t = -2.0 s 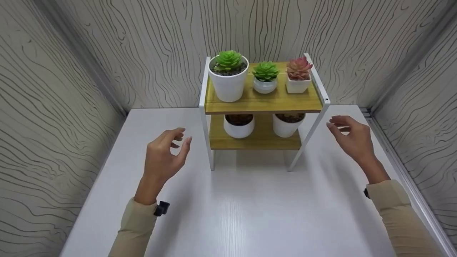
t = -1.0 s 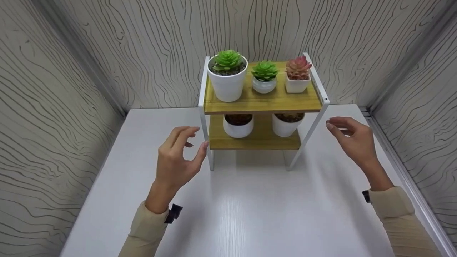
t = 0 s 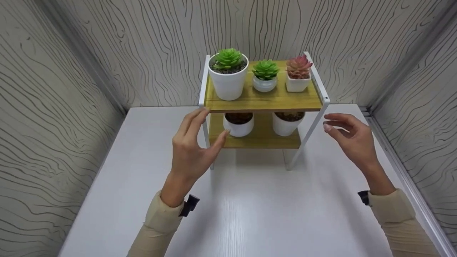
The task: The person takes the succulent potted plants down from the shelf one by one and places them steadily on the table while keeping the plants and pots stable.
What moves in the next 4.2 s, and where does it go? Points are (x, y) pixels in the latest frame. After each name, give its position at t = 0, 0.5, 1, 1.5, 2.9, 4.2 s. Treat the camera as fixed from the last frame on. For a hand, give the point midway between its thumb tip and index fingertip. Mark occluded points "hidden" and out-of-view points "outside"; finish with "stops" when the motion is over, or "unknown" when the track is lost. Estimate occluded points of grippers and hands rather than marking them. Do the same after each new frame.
left hand: (224, 127) (227, 115) (228, 103) (231, 88) (234, 74) (235, 72)
right hand: (332, 128) (326, 131) (322, 131) (324, 129) (316, 132) (315, 132)

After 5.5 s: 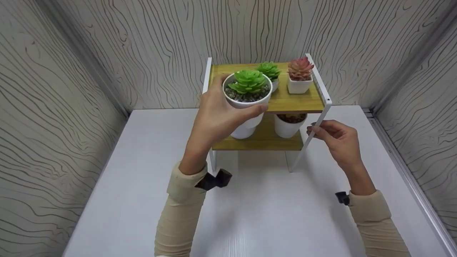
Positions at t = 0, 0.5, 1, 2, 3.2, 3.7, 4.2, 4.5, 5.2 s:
green succulent in tall white pot: (247, 98) (247, 113) (243, 125) (244, 148) (225, 167) (220, 167) (215, 168) (206, 170) (190, 168)
left hand: (256, 97) (255, 114) (251, 126) (252, 152) (234, 172) (229, 172) (223, 174) (214, 176) (199, 173)

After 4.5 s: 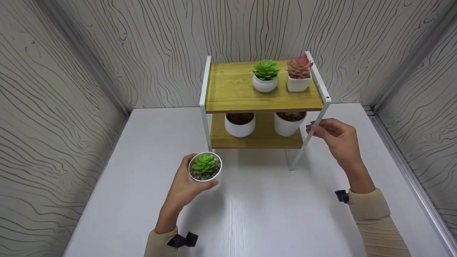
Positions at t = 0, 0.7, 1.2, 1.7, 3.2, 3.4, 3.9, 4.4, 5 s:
green succulent in tall white pot: (206, 168) (190, 166) (187, 161) (185, 151) (183, 140) stops
left hand: (214, 174) (198, 171) (194, 165) (190, 154) (189, 142) stops

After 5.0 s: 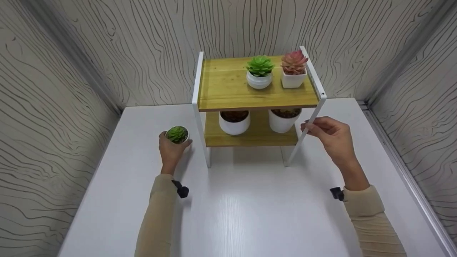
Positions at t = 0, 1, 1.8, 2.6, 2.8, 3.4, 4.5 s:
left hand: (185, 142) (182, 143) (178, 148) (187, 151) (192, 152) (200, 155) (217, 149)

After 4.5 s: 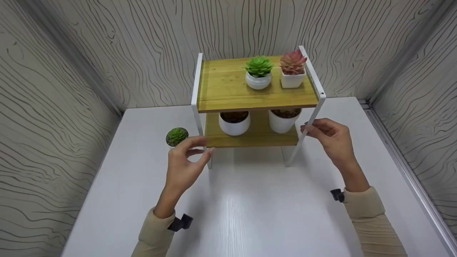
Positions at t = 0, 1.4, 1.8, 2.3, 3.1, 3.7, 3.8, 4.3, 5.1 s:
left hand: (217, 150) (242, 123) (246, 113) (249, 102) (255, 88) (260, 81) (262, 83) (261, 86) (266, 89)

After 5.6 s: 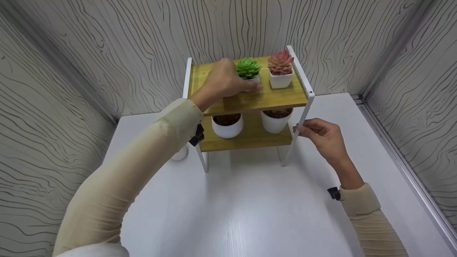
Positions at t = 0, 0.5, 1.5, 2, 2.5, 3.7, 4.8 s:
green succulent in small round white pot: (248, 75) (248, 75) (245, 71) (249, 75) (251, 86) (256, 130) (231, 156)
left hand: (256, 87) (255, 87) (252, 84) (255, 88) (259, 101) (265, 147) (242, 168)

